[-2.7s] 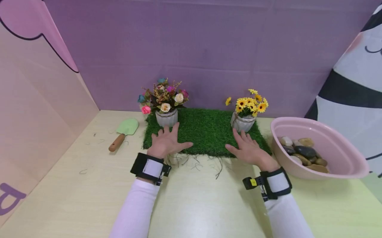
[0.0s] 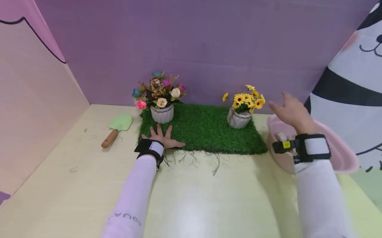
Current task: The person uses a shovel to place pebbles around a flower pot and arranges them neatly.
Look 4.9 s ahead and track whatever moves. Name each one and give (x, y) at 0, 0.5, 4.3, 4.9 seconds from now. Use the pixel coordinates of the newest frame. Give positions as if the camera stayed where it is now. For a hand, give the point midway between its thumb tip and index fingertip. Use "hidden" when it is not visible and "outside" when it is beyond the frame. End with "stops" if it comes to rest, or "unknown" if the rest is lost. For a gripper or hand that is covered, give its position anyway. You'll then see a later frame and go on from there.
pink plastic basin: (316, 145) (316, 145) (299, 159) (298, 166)
black oval pebble: (300, 147) (300, 147) (296, 162) (291, 167)
right hand: (277, 96) (307, 99) (298, 138) (290, 138)

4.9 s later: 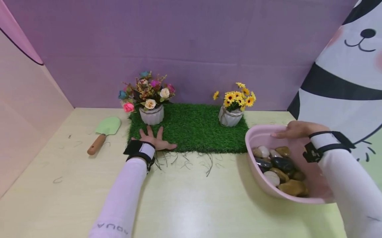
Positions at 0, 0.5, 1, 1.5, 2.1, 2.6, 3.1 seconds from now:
pink plastic basin: (290, 164) (285, 168) (279, 171) (270, 173) (257, 171) (237, 165) (229, 163)
black oval pebble: (283, 163) (275, 167) (268, 170) (260, 170) (249, 168) (233, 165) (225, 163)
pale pinkish-beige pebble: (275, 154) (268, 157) (261, 158) (253, 160) (243, 158) (228, 154) (221, 153)
right hand: (281, 135) (274, 135) (266, 141) (257, 141) (248, 138) (234, 133) (227, 131)

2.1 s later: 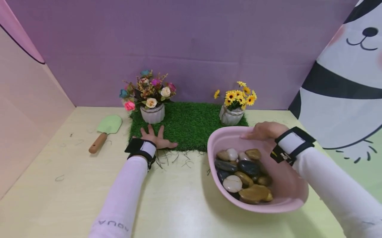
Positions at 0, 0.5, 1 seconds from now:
pink plastic basin: (257, 170) (238, 164) (229, 162)
black oval pebble: (249, 167) (233, 164) (226, 162)
pale pinkish-beige pebble: (244, 157) (229, 153) (222, 151)
right hand: (249, 137) (235, 132) (228, 130)

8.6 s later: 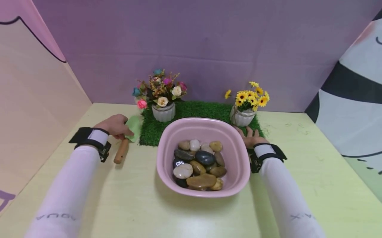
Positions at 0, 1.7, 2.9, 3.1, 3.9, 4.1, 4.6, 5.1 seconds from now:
green shovel with wooden handle: (130, 134) (175, 122) (203, 121) (205, 121) (206, 114) (208, 113) (207, 108) (208, 109)
left hand: (132, 132) (182, 119) (202, 116) (204, 116) (205, 109) (205, 107) (204, 101) (208, 105)

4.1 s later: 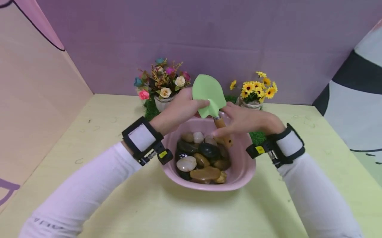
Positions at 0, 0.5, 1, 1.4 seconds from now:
green shovel with wooden handle: (213, 106) (211, 100) (213, 101) (225, 97)
left hand: (210, 99) (209, 93) (213, 97) (194, 109)
right hand: (212, 121) (215, 122) (222, 121) (236, 117)

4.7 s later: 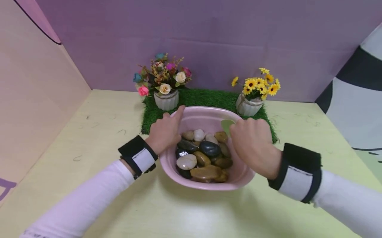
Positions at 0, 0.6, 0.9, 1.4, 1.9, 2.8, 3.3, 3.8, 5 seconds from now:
green shovel with wooden handle: (227, 126) (233, 130) (227, 133) (224, 129) (221, 130) (224, 133) (219, 139) (212, 153) (205, 159)
black oval pebble: (210, 149) (210, 149) (210, 149) (210, 149) (210, 149) (207, 154) (201, 160) (188, 168) (180, 164)
pale pinkish-beige pebble: (211, 139) (211, 139) (211, 139) (211, 139) (211, 139) (214, 144) (217, 153) (206, 170) (198, 172)
right hand: (240, 138) (245, 134) (238, 137) (243, 121) (234, 124) (235, 127) (232, 131) (221, 146) (214, 155)

